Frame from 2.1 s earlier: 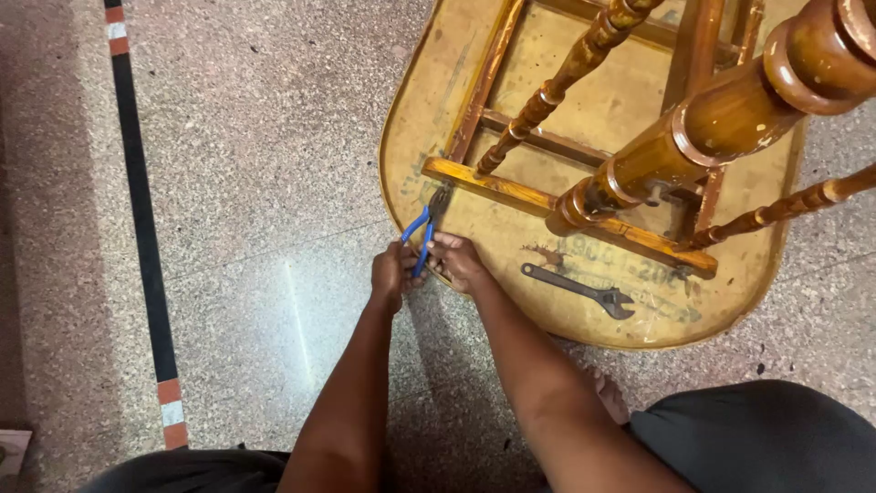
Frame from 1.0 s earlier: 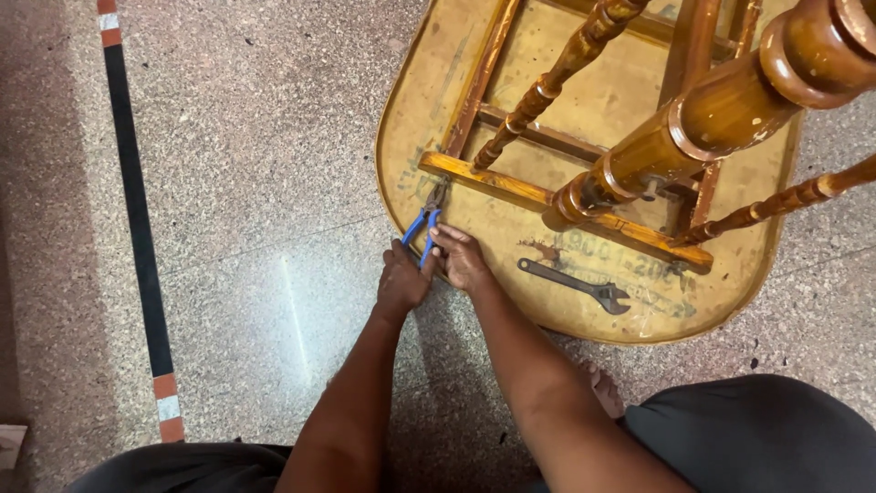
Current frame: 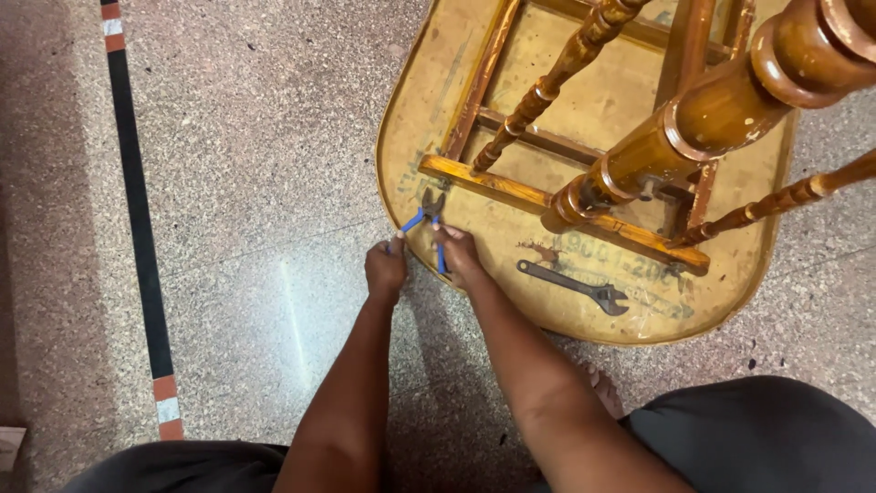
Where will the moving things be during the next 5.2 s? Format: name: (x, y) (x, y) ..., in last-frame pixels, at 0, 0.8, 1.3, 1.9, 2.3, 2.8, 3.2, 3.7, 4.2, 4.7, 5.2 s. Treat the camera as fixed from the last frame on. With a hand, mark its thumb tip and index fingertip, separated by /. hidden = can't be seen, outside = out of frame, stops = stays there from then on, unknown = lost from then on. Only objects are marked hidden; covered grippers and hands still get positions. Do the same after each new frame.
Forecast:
blue-handled pliers: (428, 222) (457, 242) (462, 256) stops
left hand: (401, 232)/(400, 258) (463, 255)/(467, 265) (523, 233)/(528, 241) (427, 164)/(428, 181) (434, 193)/(434, 205) (447, 189)/(441, 195) (446, 192)/(447, 202) (449, 194)/(445, 202) (452, 193)/(448, 198) (448, 190)/(448, 201) (447, 194)/(436, 194)
right hand: (434, 228)/(430, 229) (482, 248)/(478, 247) (552, 240)/(541, 226) (621, 42)/(666, 9) outside outside outside/(642, 0) outside/(647, 0) outside outside (541, 69)/(547, 97)

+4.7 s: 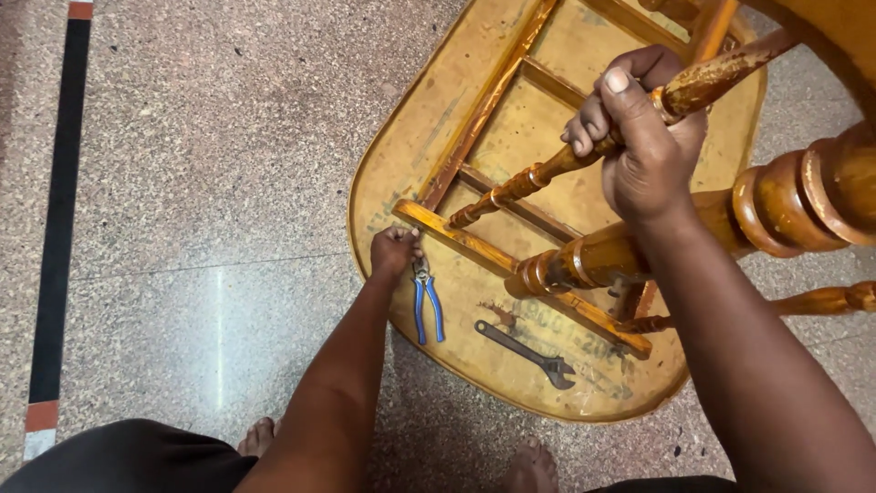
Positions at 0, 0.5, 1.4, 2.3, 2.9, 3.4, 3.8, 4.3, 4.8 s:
right hand: (617, 80)/(618, 94) (519, 136)/(522, 164) (521, 130)/(520, 158) stops

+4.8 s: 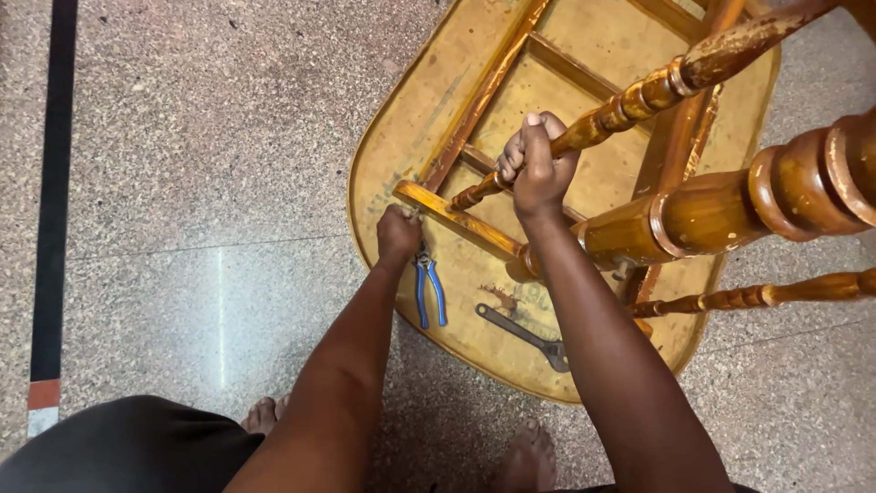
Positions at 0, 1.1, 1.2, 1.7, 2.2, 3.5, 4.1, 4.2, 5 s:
wooden table with turned legs: (572, 162) (572, 162) (572, 162) (572, 162) (572, 162) (572, 162) (572, 162) (572, 162) (533, 150)
left hand: (421, 215)/(407, 217) (412, 223)/(398, 220) (409, 228)/(389, 221) (498, 212)/(481, 179) (730, 433)/(678, 363) outside (709, 413)/(698, 408) (699, 410)/(701, 412) (553, 417)/(550, 406)
right hand: (535, 117)/(531, 147) (502, 116)/(498, 140) (487, 118)/(481, 145) (501, 157)/(511, 133) (863, 242)/(772, 236) outside outside/(855, 457) (817, 453)/(789, 433) (644, 363)/(652, 370)

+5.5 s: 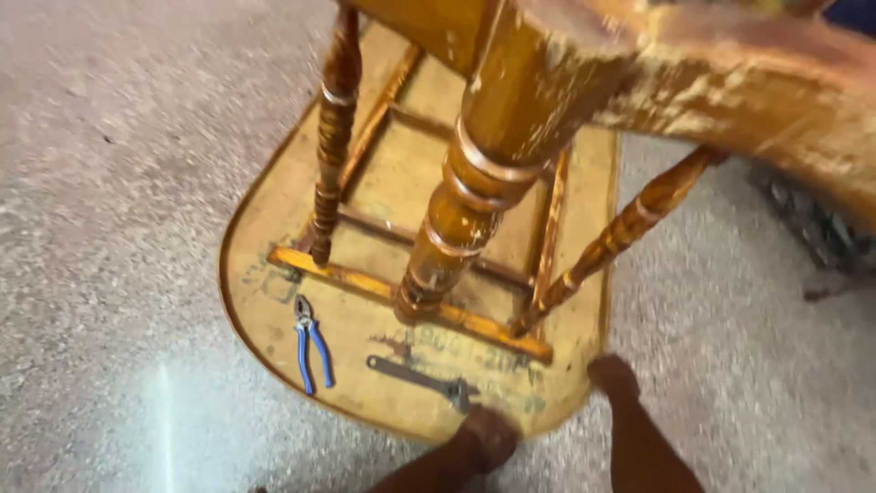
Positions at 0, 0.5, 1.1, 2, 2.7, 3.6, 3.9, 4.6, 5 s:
wooden table with turned legs: (445, 199) (445, 166) (445, 175) (425, 177) (431, 179) (441, 160) stops
left hand: (501, 445)/(496, 447) (461, 417)/(455, 418) (443, 361)/(427, 350) (522, 318)/(517, 317) (526, 314)/(519, 315) (508, 306)/(503, 304) (549, 275)/(532, 254) (539, 179)/(518, 173) (491, 130)/(473, 129)
right hand: (588, 361)/(598, 368) (570, 355)/(574, 358) (519, 335)/(524, 335) (556, 302)/(558, 274) (558, 294)/(558, 270) (554, 295)/(550, 272) (587, 281)/(570, 245) (594, 115)/(588, 103) (543, 68)/(536, 59)

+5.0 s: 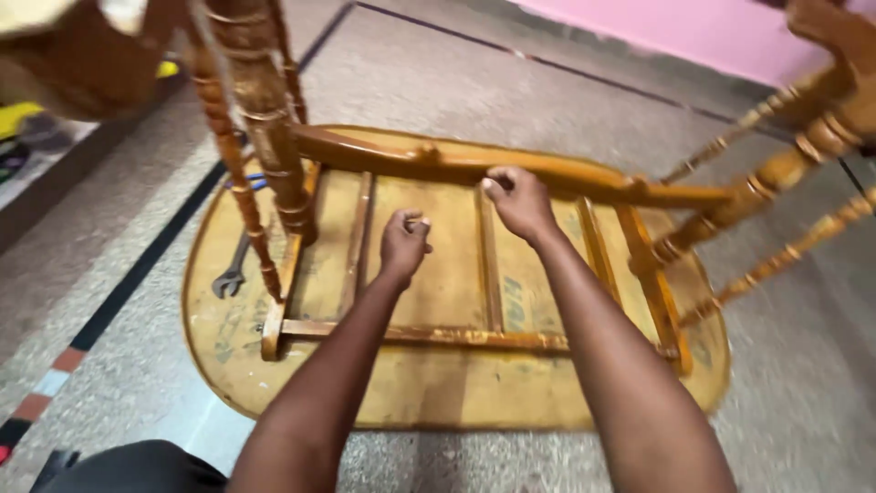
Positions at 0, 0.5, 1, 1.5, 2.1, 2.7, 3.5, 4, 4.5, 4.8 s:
left hand: (428, 220)/(421, 213) (380, 217)/(375, 209) (363, 194)/(356, 193) (325, 158)/(320, 166) (225, 134)/(244, 143) (260, 142)/(261, 150) (164, 139)/(174, 148) (253, 122)/(267, 128) (241, 120)/(251, 114) (240, 122)/(246, 121)
right hand: (485, 183)/(491, 174) (455, 186)/(459, 178) (468, 184)/(479, 178) (486, 133)/(481, 136) (448, 152)/(439, 162) (417, 153)/(416, 162) (284, 137)/(285, 110) (312, 165)/(319, 128) (312, 174)/(323, 137) (312, 173)/(324, 135)

